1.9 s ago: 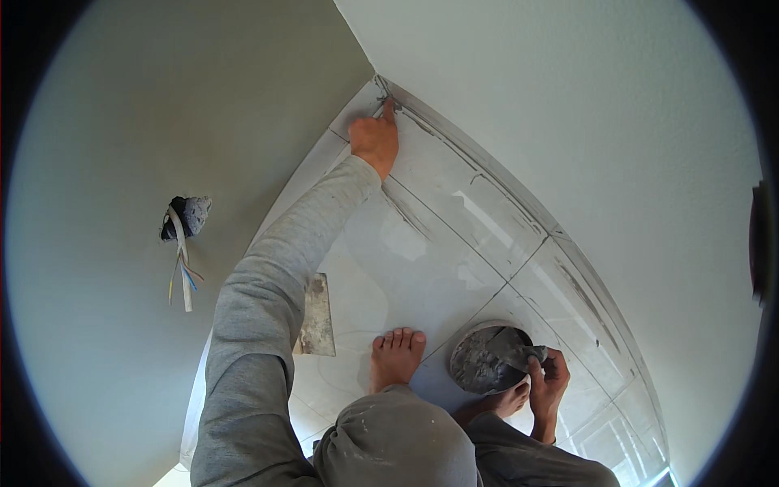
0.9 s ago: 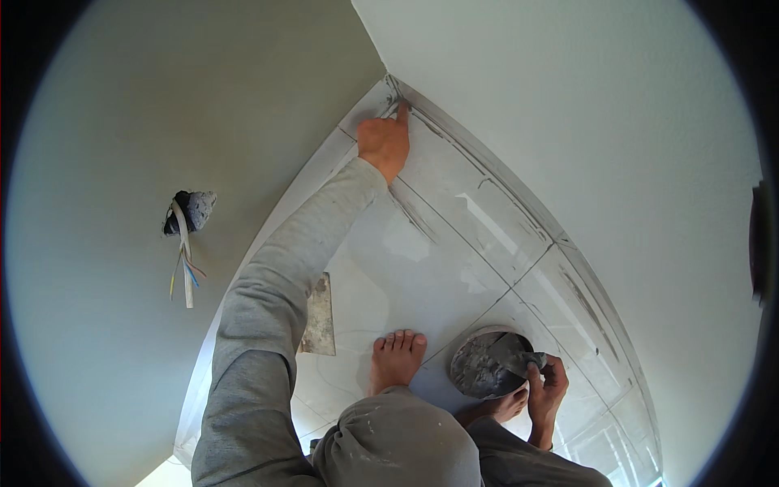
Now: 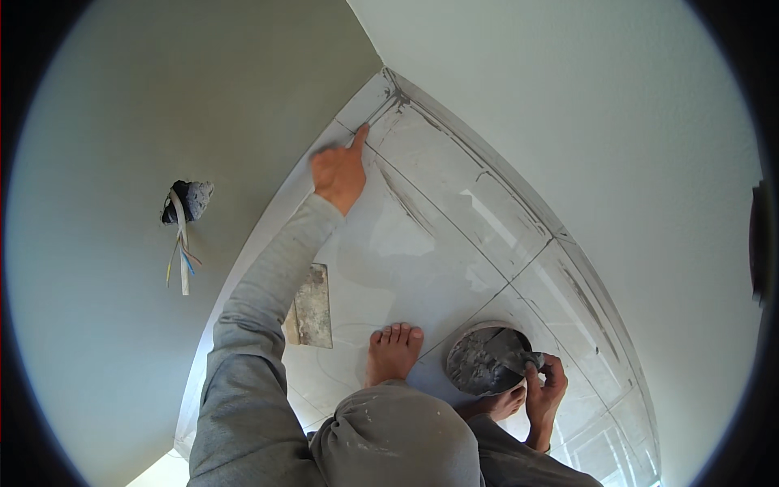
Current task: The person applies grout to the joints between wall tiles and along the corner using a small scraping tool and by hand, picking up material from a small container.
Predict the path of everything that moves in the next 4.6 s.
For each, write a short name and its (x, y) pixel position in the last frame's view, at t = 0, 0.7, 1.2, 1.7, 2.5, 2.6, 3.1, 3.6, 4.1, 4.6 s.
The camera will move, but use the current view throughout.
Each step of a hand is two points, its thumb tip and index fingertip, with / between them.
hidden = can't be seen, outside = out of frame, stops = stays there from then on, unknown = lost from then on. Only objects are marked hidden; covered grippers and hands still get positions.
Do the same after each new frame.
small grey rubber grout scraper: (533, 360) (533, 365) (534, 363) (535, 374) (541, 374) (541, 374) (546, 374) (527, 268) (404, 104) (353, 160)
left hand: (349, 164)/(358, 125) (388, 130)/(390, 94) (399, 143)/(395, 109) (350, 164)/(358, 129) (365, 151)/(376, 110) (373, 145)/(384, 102) (388, 152)/(396, 119) (377, 244)/(375, 216) (327, 307)/(322, 282) (331, 292)/(326, 268)
right hand: (530, 365)/(536, 360) (529, 370)/(536, 365) (531, 368)/(537, 361) (532, 379)/(537, 373) (537, 380)/(542, 374) (536, 379)/(542, 373) (544, 380)/(549, 373) (527, 278)/(531, 260) (412, 120)/(409, 107) (370, 164)/(361, 156)

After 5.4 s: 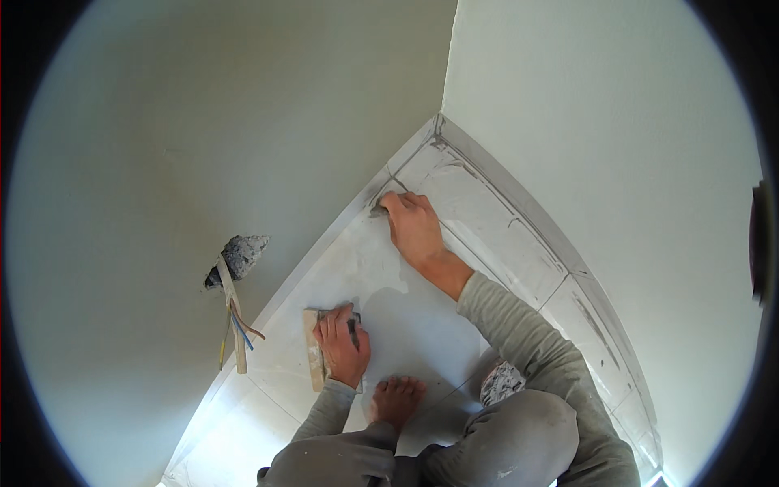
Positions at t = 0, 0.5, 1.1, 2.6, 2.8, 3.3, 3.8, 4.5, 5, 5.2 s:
small grey rubber grout scraper: (379, 208) (375, 216) (419, 162) (559, 323) (556, 326) (498, 359) (485, 370) (499, 367) stops
left hand: (359, 327)/(351, 305) (348, 328)/(340, 311) (344, 329)/(336, 312) (535, 359)/(539, 306) (544, 355)/(554, 313) (407, 247)/(401, 208) (372, 193)/(381, 164) (390, 187)/(393, 161) (392, 172)/(406, 146) (375, 190)/(392, 162)
right hand: (402, 206)/(395, 199) (396, 214)/(386, 202) (432, 176)/(418, 165) (548, 330)/(562, 313) (551, 340)/(569, 322) (494, 367)/(505, 347) (482, 379)/(490, 357) (495, 377)/(502, 355) (493, 374)/(500, 352) unknown

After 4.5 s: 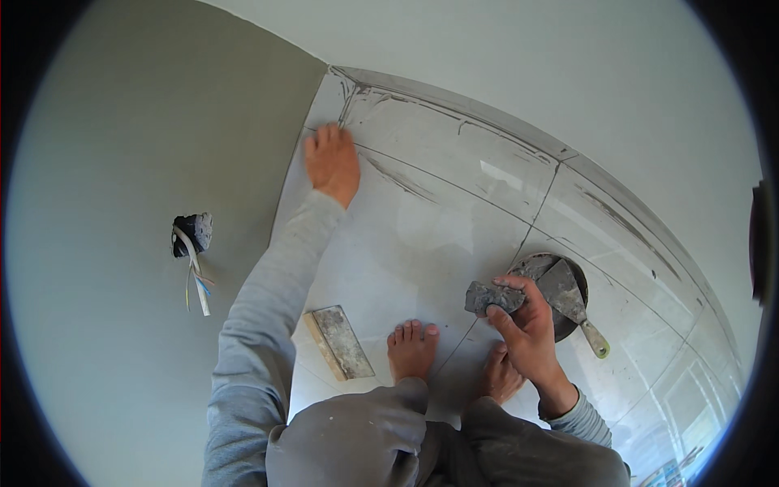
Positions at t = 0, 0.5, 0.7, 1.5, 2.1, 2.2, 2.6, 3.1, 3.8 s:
left hand: (342, 151)/(338, 128) (344, 138)/(349, 111) (334, 159)/(340, 129) (337, 173)/(319, 130) (332, 169)/(318, 129) (332, 169)/(320, 129) (331, 167)/(323, 125) (320, 177)/(313, 129) (331, 176)/(323, 134)

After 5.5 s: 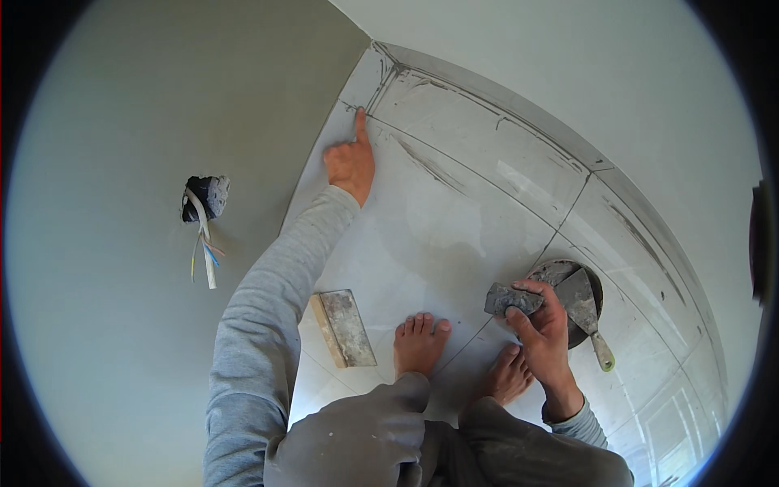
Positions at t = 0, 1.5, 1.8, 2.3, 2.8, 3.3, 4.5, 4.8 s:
left hand: (352, 159)/(355, 113) (351, 163)/(352, 114) (353, 158)/(346, 108) (351, 159)/(357, 113) (359, 154)/(362, 111) (366, 146)/(370, 107) (357, 148)/(362, 111) (357, 159)/(355, 112)

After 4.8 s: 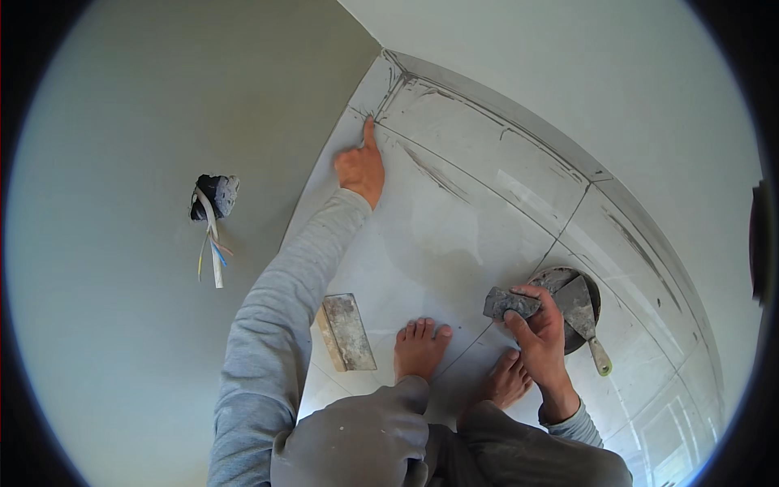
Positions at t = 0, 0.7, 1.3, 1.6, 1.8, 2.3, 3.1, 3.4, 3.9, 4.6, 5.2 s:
small grey rubber grout scraper: (511, 304) (520, 302) (524, 303) (540, 295) (546, 232) (403, 80) (603, 196) (525, 144) (401, 84) (357, 166) (405, 85)
left hand: (362, 165)/(361, 118) (395, 144)/(390, 107) (424, 112)/(409, 81) (480, 154)/(475, 117) (465, 179)/(461, 146) (399, 291)/(394, 260) (387, 285)/(380, 254) (387, 284)/(379, 254) (372, 301)/(361, 272) (366, 308)/(353, 284) (363, 304)/(349, 280)
right hand: (508, 316)/(512, 292) (518, 315)/(524, 290) (522, 313)/(529, 289) (532, 303)/(538, 280) (547, 240)/(545, 219) (418, 88)/(413, 86) (612, 216)/(599, 206) (525, 156)/(521, 133) (412, 90)/(408, 80) (377, 163)/(368, 149) (420, 92)/(413, 80)

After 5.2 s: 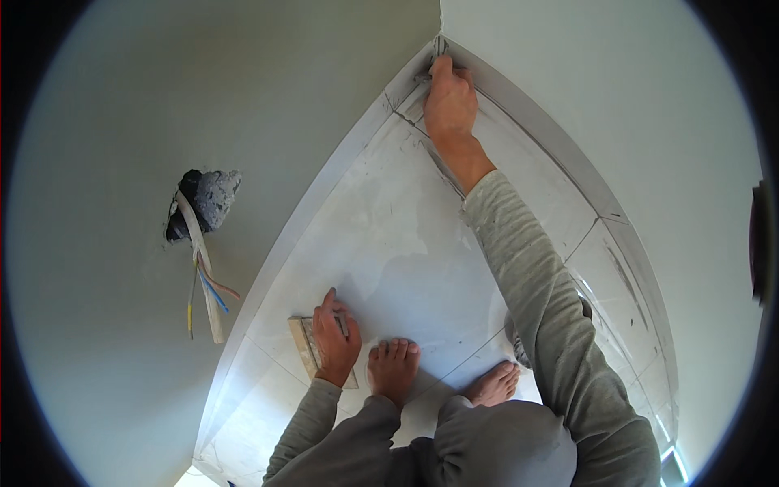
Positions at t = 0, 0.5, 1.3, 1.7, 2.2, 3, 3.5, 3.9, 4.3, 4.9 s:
small grey rubber grout scraper: (425, 77) (496, 187) (522, 247) (515, 249) (514, 261) (517, 266) (523, 275) (491, 249) (451, 254) (431, 268)
left hand: (346, 316)/(332, 290) (431, 151)/(421, 111) (397, 134)/(396, 96) (427, 111)/(429, 71) (431, 105)/(428, 72) (424, 107)/(422, 68) (373, 180)/(367, 127) (330, 252)/(316, 205) (394, 289)/(393, 258) (398, 301)/(395, 258)
right hand: (439, 88)/(437, 74) (494, 194)/(512, 193) (520, 254)/(538, 250) (515, 257)/(532, 250) (515, 269)/(534, 260) (518, 273)/(535, 266) (523, 282)/(541, 274) (493, 255)/(506, 246) (456, 253)/(463, 251) (431, 269)/(429, 261)

